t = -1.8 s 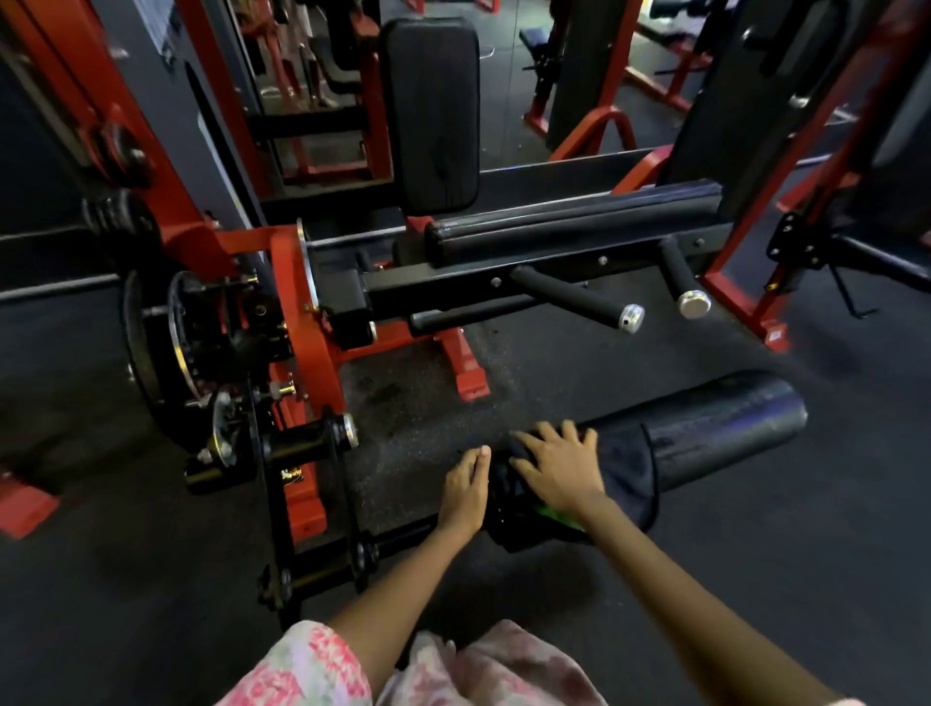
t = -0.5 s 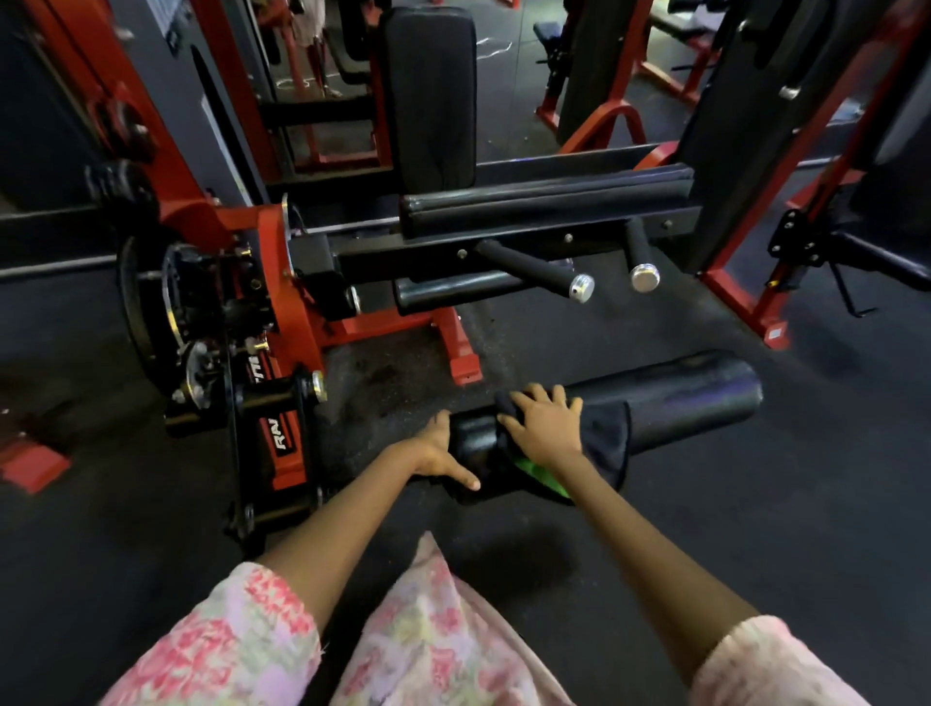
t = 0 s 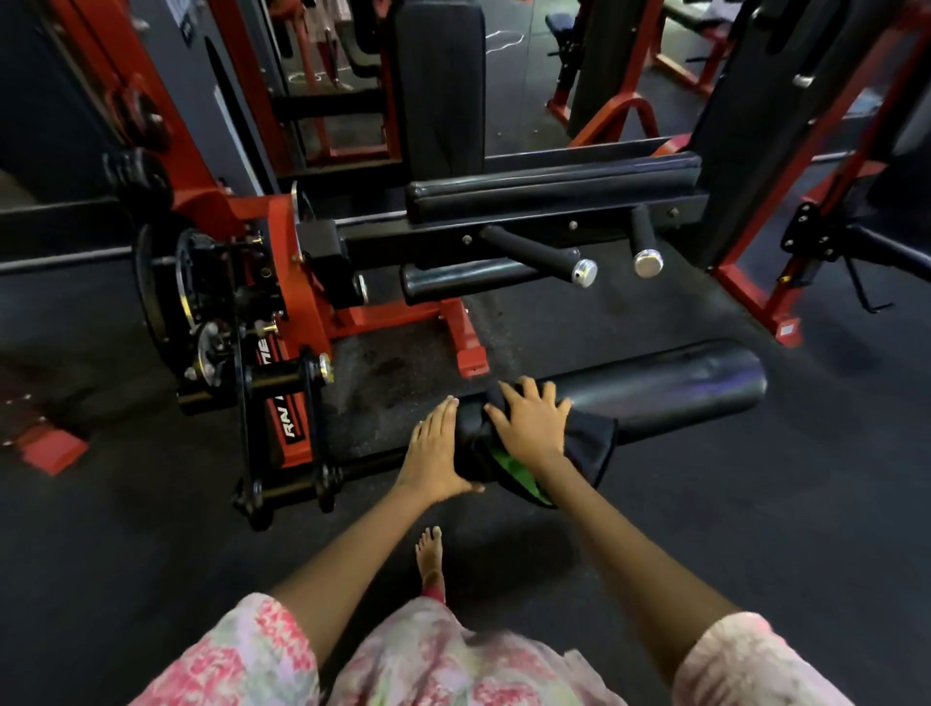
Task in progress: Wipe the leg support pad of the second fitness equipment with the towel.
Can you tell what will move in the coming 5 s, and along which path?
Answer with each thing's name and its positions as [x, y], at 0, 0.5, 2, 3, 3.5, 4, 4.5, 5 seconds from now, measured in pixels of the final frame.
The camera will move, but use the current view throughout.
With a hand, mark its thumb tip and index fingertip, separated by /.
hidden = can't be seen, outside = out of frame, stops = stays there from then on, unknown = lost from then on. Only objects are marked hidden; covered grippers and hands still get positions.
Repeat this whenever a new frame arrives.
dark gray and green towel: [550, 448] [579, 435] [565, 440] [599, 418] [567, 433] [571, 418] [552, 426] [539, 434]
left hand: [484, 481]/[452, 396] [482, 464]/[446, 393] [423, 437]/[426, 393] [489, 469]/[444, 402] [471, 470]/[437, 402] [472, 445]/[446, 395] [478, 470]/[440, 393] [477, 502]/[446, 417]
right hand: [489, 405]/[500, 382] [513, 395]/[519, 374] [509, 428]/[501, 393] [541, 393]/[533, 370] [513, 431]/[500, 399] [521, 440]/[496, 412] [520, 436]/[492, 405] [493, 465]/[473, 425]

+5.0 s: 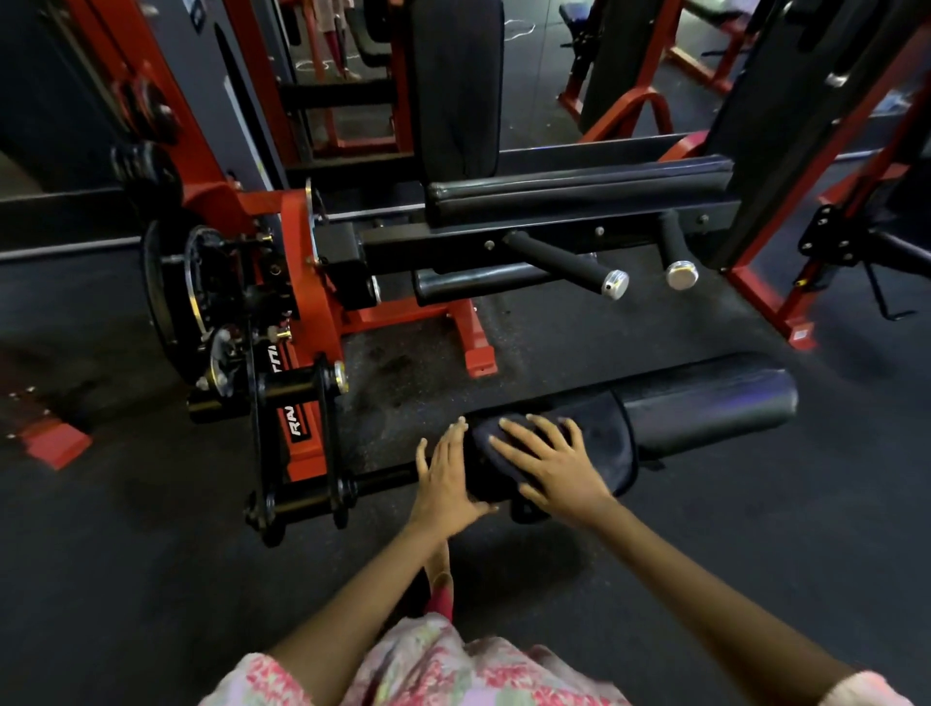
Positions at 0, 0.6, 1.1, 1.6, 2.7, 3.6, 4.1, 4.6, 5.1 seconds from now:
dark gray and green towel: [564, 451] [591, 449] [593, 448] [583, 460] [657, 442] [617, 451] [614, 458] [650, 441] [646, 446]
left hand: [498, 519]/[466, 429] [485, 436]/[467, 398] [510, 478]/[475, 401] [508, 529]/[477, 435] [515, 481]/[489, 400] [542, 474]/[498, 388] [541, 489]/[514, 395] [539, 492]/[519, 398] [557, 486]/[521, 395]
right hand: [516, 482]/[495, 439] [553, 493]/[521, 448] [551, 463]/[520, 426] [532, 475]/[509, 434] [604, 431]/[581, 392] [554, 423]/[555, 390] [552, 417]/[557, 389] [583, 401]/[594, 381] [581, 408]/[581, 380]

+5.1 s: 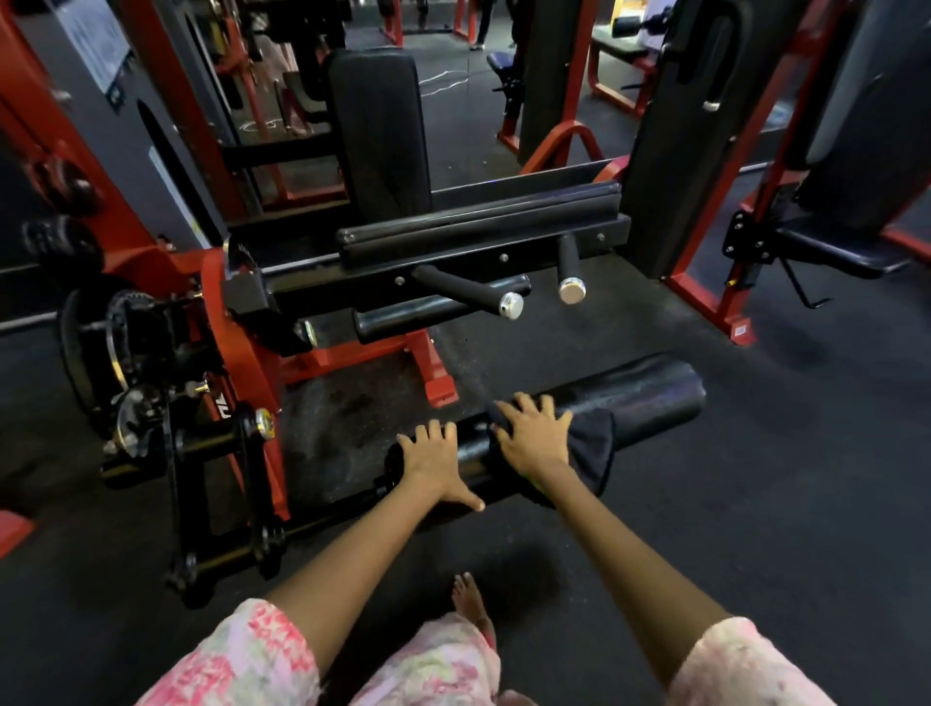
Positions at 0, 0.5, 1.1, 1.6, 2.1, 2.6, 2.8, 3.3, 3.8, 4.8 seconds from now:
dark gray and green towel: [561, 454] [593, 433] [588, 436] [610, 413] [583, 427] [573, 449] [629, 425] [625, 432] [607, 433] [613, 425]
left hand: [480, 504]/[443, 420] [506, 465]/[468, 397] [511, 471]/[477, 411] [516, 484]/[476, 404] [513, 452]/[477, 412] [477, 399]/[472, 397] [490, 406]/[477, 416] [515, 449]/[482, 415] [491, 407]/[474, 414] [498, 401]/[480, 412]
right hand: [498, 425]/[498, 399] [534, 401]/[536, 383] [528, 408]/[526, 384] [543, 400]/[535, 380] [522, 417]/[513, 389] [528, 484]/[500, 440] [577, 420]/[558, 388] [570, 431]/[550, 395] [557, 438]/[533, 407] [544, 397]/[541, 380]

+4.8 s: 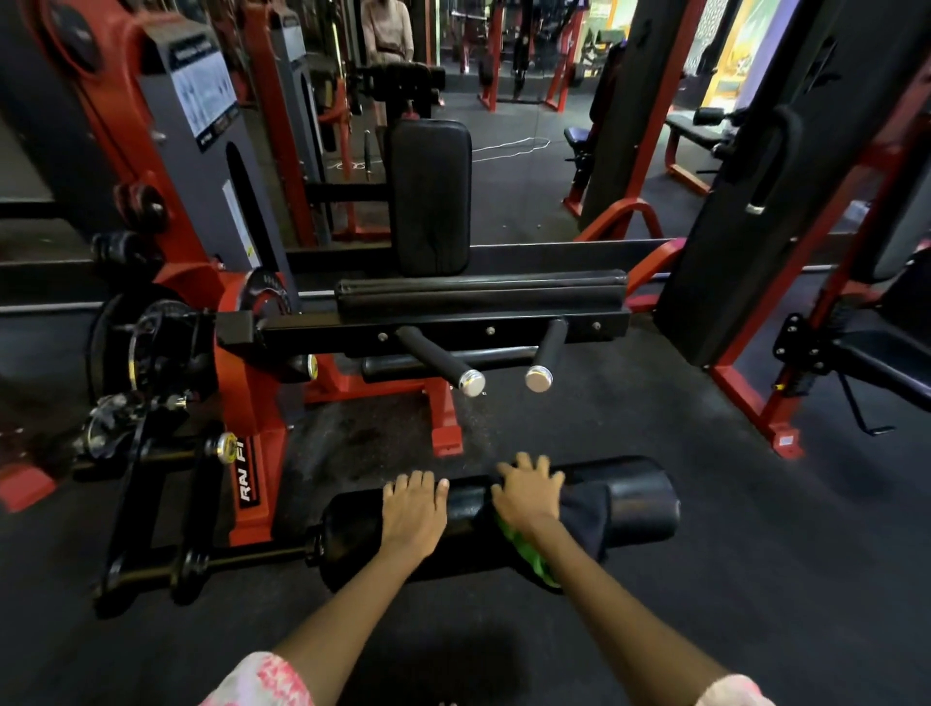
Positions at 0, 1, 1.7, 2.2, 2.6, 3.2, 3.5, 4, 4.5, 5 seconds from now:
dark gray and green towel: [560, 527] [637, 530] [576, 529] [586, 527] [646, 519] [694, 509] [637, 515] [630, 526] [644, 509] [638, 516]
black cylindrical leg roller pad: [498, 521] [492, 520] [494, 522] [497, 518] [499, 519] [517, 518] [509, 522] [508, 524] [512, 520] [516, 524]
left hand: [443, 474]/[430, 480] [444, 513]/[424, 506] [464, 474]/[460, 474] [471, 481]/[462, 487] [479, 433]/[479, 447] [534, 463]/[518, 465] [535, 476]/[514, 466] [537, 454]/[515, 465] [568, 486]/[521, 470] [564, 489]/[529, 495]
right hand: [493, 480]/[498, 460] [587, 480]/[594, 456] [518, 488]/[519, 457] [518, 479]/[528, 453] [584, 481]/[584, 455] [636, 474]/[628, 447] [576, 506]/[559, 468] [589, 552]/[565, 503] [589, 489]/[578, 455] [575, 504]/[566, 463]

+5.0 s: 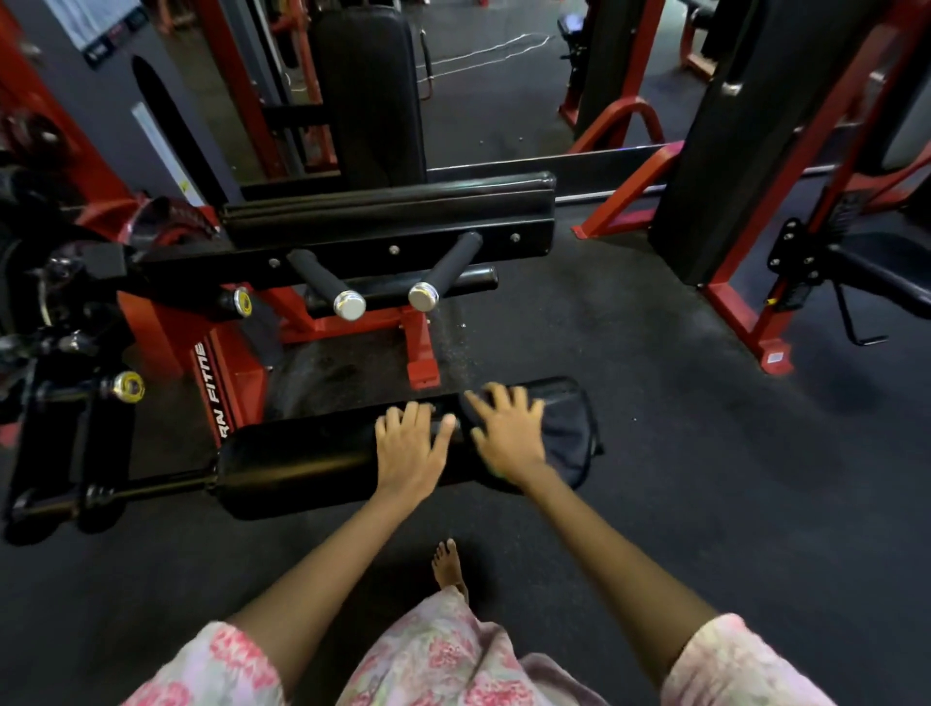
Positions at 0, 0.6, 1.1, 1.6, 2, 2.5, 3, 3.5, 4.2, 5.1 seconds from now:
dark gray and green towel: [538, 437] [509, 458] [610, 446] [598, 436] [582, 445] [576, 437] [554, 442] [536, 437] [561, 433] [405, 474]
black cylindrical leg roller pad: [407, 450] [404, 449] [412, 448] [410, 449] [404, 448] [402, 448] [406, 446] [408, 446] [411, 444] [385, 450]
left hand: [449, 413]/[429, 421] [450, 368]/[440, 379] [473, 420]/[449, 395] [457, 388]/[439, 402] [458, 417]/[439, 391] [446, 376]/[433, 387] [451, 445]/[435, 421] [438, 414]/[411, 394] [406, 483]/[391, 402] [275, 505]/[262, 407]
right hand: [473, 427]/[469, 387] [454, 462]/[443, 414] [579, 385]/[586, 368] [550, 387]/[548, 365] [532, 438]/[520, 405] [517, 433]/[507, 402] [511, 446]/[494, 408] [477, 426]/[465, 393] [516, 389]/[537, 382] [360, 444]/[377, 406]

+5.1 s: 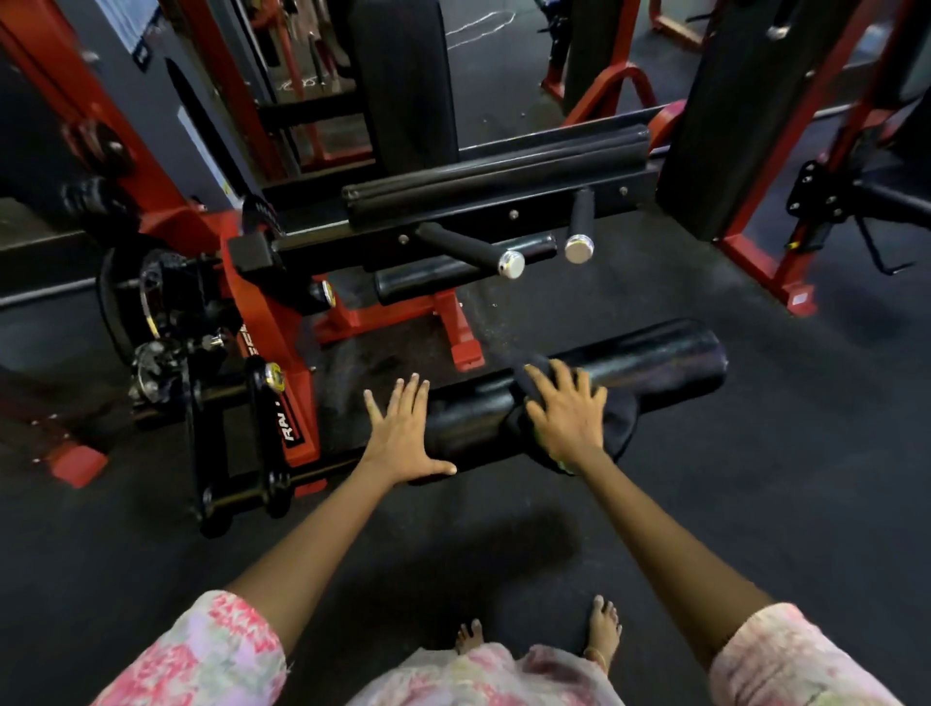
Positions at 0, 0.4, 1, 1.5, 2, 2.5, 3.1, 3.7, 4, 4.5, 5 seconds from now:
dark gray and green towel: [576, 419] [471, 452] [488, 458] [520, 453] [534, 439] [548, 426] [493, 433] [616, 397] [706, 365] [631, 395] [537, 426]
left hand: [456, 465]/[421, 377] [419, 478]/[399, 393] [399, 487]/[386, 400] [397, 490]/[387, 402] [380, 455]/[391, 411] [403, 373]/[409, 390] [420, 363]/[417, 402] [421, 376]/[415, 404] [422, 376]/[417, 408] [435, 400]/[420, 400] [433, 411]/[410, 400]
right hand: [526, 398]/[531, 362] [430, 480]/[422, 428] [454, 495]/[433, 440] [480, 465]/[475, 417] [486, 402]/[495, 374] [490, 389]/[490, 364] [439, 406]/[439, 380] [565, 361]/[562, 351] [655, 320]/[659, 317] [580, 351]/[581, 338] [485, 403]/[489, 378]

